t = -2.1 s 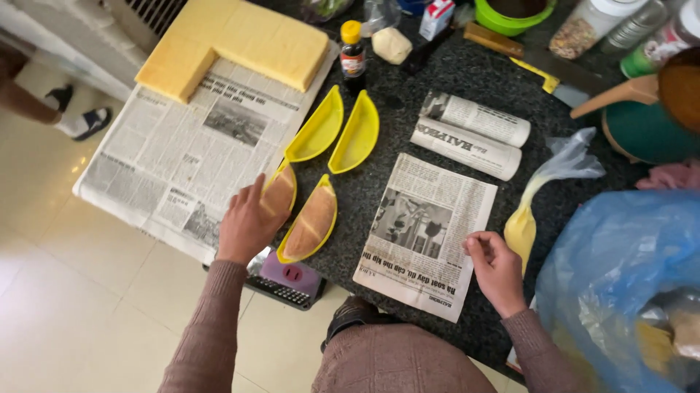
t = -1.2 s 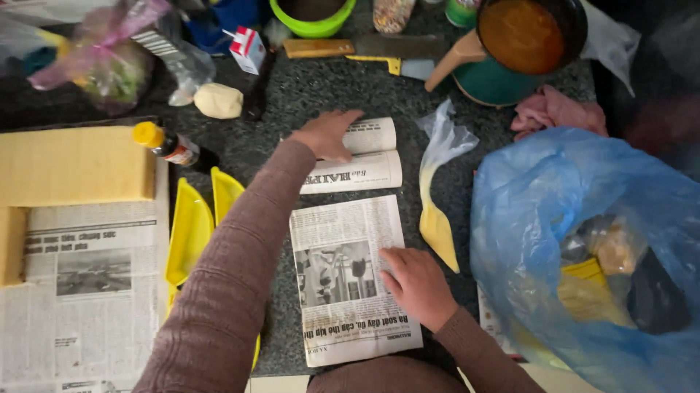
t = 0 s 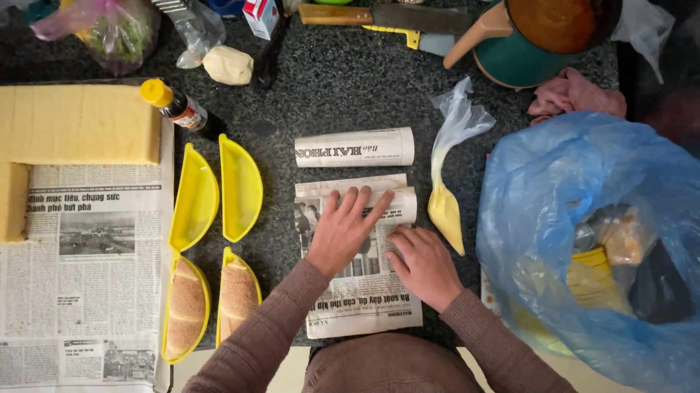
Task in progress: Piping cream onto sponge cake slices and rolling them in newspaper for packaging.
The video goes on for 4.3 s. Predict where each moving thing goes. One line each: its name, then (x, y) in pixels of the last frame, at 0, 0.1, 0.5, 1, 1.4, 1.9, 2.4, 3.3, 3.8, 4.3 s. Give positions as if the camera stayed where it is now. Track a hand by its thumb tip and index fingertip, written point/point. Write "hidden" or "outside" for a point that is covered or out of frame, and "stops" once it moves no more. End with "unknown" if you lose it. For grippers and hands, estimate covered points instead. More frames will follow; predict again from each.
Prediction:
newspaper wrapping sheet with photo: (366, 206) (366, 208) (368, 215) (360, 226) (361, 237) (359, 195) (362, 304) (359, 357) stops
yellow half-moon plastic tray: (241, 188) (241, 188) (241, 188) (241, 188) (241, 188) (241, 188) (241, 188) (242, 182) (354, 253) (377, 277)
left hand: (367, 216)/(388, 192) (366, 215)/(388, 193) (368, 228)/(387, 198) (359, 198)/(361, 181) (370, 215)/(361, 206) (360, 152)/(354, 158) (378, 321)/(375, 326) (270, 215)/(256, 202) (336, 278)/(341, 277) (361, 250)/(370, 229)
right hand: (386, 253)/(387, 240) (387, 253)/(388, 240) (384, 250)/(383, 242) (366, 264)/(362, 243) (365, 274)/(366, 257) (355, 222)/(361, 203) (424, 258)/(427, 235) (403, 257)/(403, 248) (446, 238)/(441, 234) (445, 229)/(440, 225)

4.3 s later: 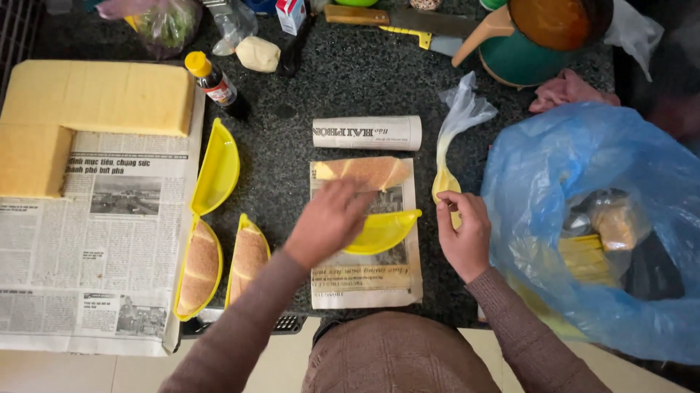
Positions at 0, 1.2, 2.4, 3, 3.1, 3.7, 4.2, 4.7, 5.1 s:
rolled sponge cake: (364, 172) (380, 208) (369, 232) (363, 232) (365, 233) (375, 231) (375, 233) (364, 230) (357, 230)
left hand: (364, 216)/(374, 195) (370, 232)/(397, 176) (343, 250)/(325, 206) (344, 248)/(338, 200) (344, 250)/(340, 204) (380, 245)/(392, 218) (381, 259)/(389, 222) (400, 247)/(408, 216) (393, 237)/(394, 225)
right hand: (443, 199)/(439, 196) (454, 199)/(451, 196) (387, 255)/(391, 209) (377, 248)/(379, 216) (379, 241)/(382, 212) (390, 250)/(393, 211) (390, 249)/(391, 214) (419, 225)/(409, 202) (411, 222)/(408, 222)

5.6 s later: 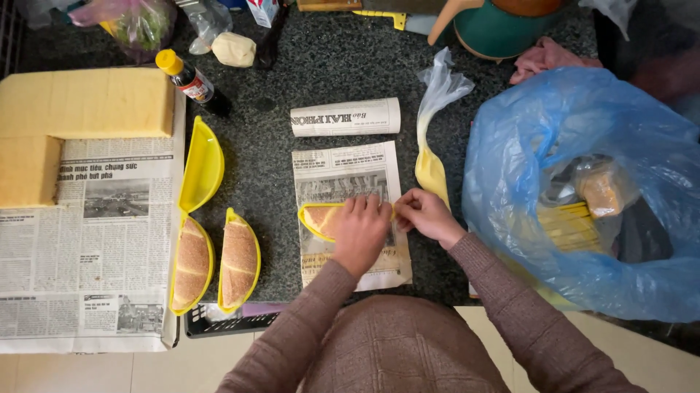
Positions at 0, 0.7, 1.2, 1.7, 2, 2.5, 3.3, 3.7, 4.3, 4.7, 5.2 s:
newspaper wrapping sheet with HAI PHONG masthead: (346, 118) (346, 118) (346, 118) (346, 118) (346, 118) (346, 118) (346, 118) (339, 149) (340, 164) (341, 163) (339, 173)
rolled sponge cake: (341, 219) (345, 220) (347, 220) (350, 219) (278, 163) (239, 148) (239, 161) stops
yellow half-moon plastic tray: (346, 222) (346, 224) (348, 224) (348, 222) (281, 162) (240, 150) (240, 163) stops
left hand: (384, 214)/(382, 214) (311, 231)/(297, 210) (316, 225)/(307, 215) (333, 236)/(361, 194) (289, 200)/(256, 149) (260, 175)/(214, 139) (347, 139)/(368, 87) (341, 155)/(370, 122) (345, 166)/(369, 146) (346, 166)/(368, 144) (355, 189)/(366, 159)
right hand: (394, 206)/(394, 206) (373, 234)/(372, 205) (370, 236)/(370, 209) (382, 214)/(386, 198) (382, 220)/(382, 214) (376, 216)/(374, 208) (366, 225)/(365, 209) (364, 224)/(364, 207) (365, 221)/(365, 207) (366, 222)/(366, 209) (362, 217)/(362, 205)

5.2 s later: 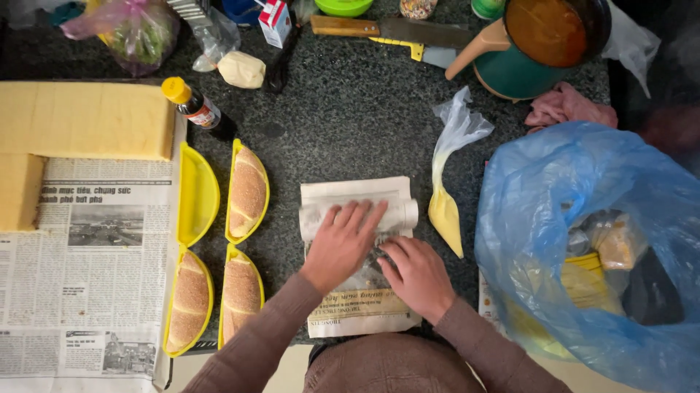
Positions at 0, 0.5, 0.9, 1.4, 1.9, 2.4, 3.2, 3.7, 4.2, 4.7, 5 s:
newspaper wrapping sheet with HAI PHONG masthead: (359, 216) (363, 218) (366, 183) (366, 270) (362, 294) stops
rolled sponge cake: hidden hidden hidden (359, 193) (359, 193) (359, 193) (359, 193) (369, 193) (361, 176) (383, 250) (376, 257)
yellow half-moon plastic tray: (198, 194) (198, 194) (198, 194) (198, 194) (198, 194) (191, 190) (369, 260) (375, 271) stops
left hand: (373, 231)/(387, 202) (360, 203)/(356, 202) (361, 153)/(353, 160) (374, 335)/(367, 331) (255, 251)/(256, 230) (209, 213)/(208, 214) (359, 282)/(365, 274) (357, 216)/(382, 165) (358, 204)/(370, 142) (369, 274)/(397, 223) (370, 287)/(396, 238)
right hand: (378, 260)/(378, 246) (365, 267)/(364, 245) (362, 227)/(362, 200) (429, 263)/(425, 262) (405, 272)/(401, 256) (405, 262)/(402, 250) (446, 237)/(448, 232) (451, 233)/(453, 224) (409, 287)/(408, 284) (453, 259)/(452, 257) (424, 264)/(426, 248)

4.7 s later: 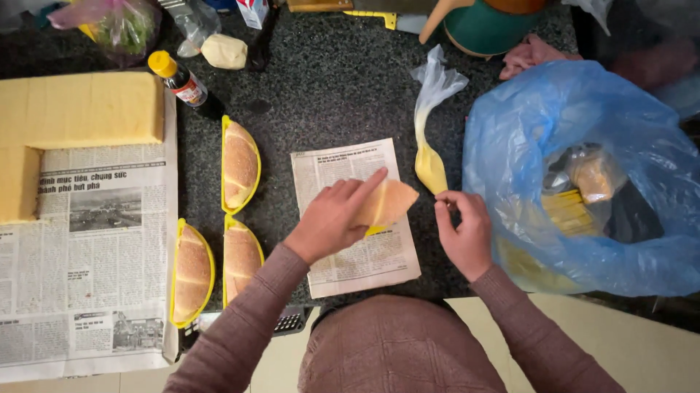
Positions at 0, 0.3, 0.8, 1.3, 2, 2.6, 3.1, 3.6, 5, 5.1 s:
rolled sponge cake: (374, 204) (368, 213) (356, 216) (356, 215) (356, 218) (354, 217) (357, 211) (351, 214) (354, 227) (354, 227)
yellow half-moon plastic tray: (375, 229) (375, 229) (355, 224) (355, 221) (356, 221) (355, 220) (356, 214) (352, 216) (354, 230) (354, 230)
left hand: (362, 227)/(383, 171) (364, 241)/(383, 187) (343, 236)/(341, 187) (322, 228)/(312, 217) (335, 233)/(309, 201) (333, 237)/(318, 186) (381, 229)/(393, 193) (389, 228)/(396, 198) (315, 242)/(303, 223) (323, 242)/(310, 223)
right hand: (440, 202)/(439, 200) (413, 209)/(413, 193) (372, 238)/(375, 198) (372, 236)/(372, 197) (378, 238)/(377, 199) (370, 239)/(368, 187) (399, 198)/(398, 202) (400, 200)/(400, 206) (392, 235)/(391, 201) (389, 236)/(388, 202)

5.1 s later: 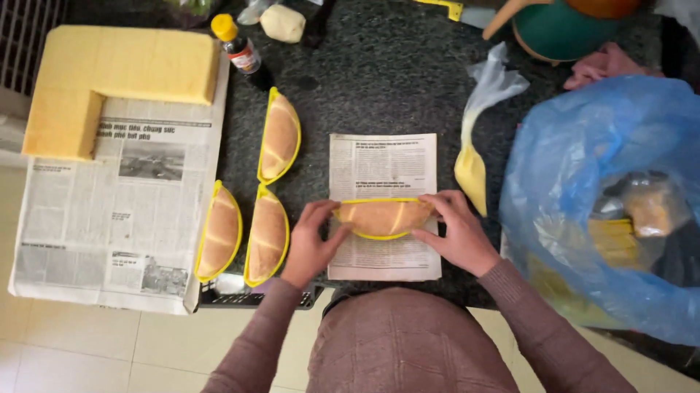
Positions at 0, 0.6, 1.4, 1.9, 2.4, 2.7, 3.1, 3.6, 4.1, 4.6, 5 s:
rolled sponge cake: (382, 217) (387, 218) (360, 182) (229, 108) (233, 128) stops
yellow half-moon plastic tray: (382, 221) (387, 221) (364, 182) (230, 109) (234, 130) stops
clear half-moon plastic lid: hidden hidden hidden hidden hidden hidden hidden (605, 194) outside (483, 234) (363, 209)
left hand: (349, 227)/(339, 206) (344, 220)/(343, 207) (356, 217)/(361, 151) (254, 135)/(205, 88) (257, 118)/(253, 142) (474, 227)/(484, 194) (643, 284)/(694, 258) (586, 222)/(585, 223) outside (444, 201)/(453, 180) (333, 220)/(324, 187)
right hand: (415, 233)/(421, 198) (414, 233)/(420, 199) (441, 199)/(448, 175) (428, 202)/(428, 203) (428, 194)/(426, 199) (433, 194)/(423, 184) outside outside outside (542, 186)/(435, 185) (373, 214)/(378, 168)

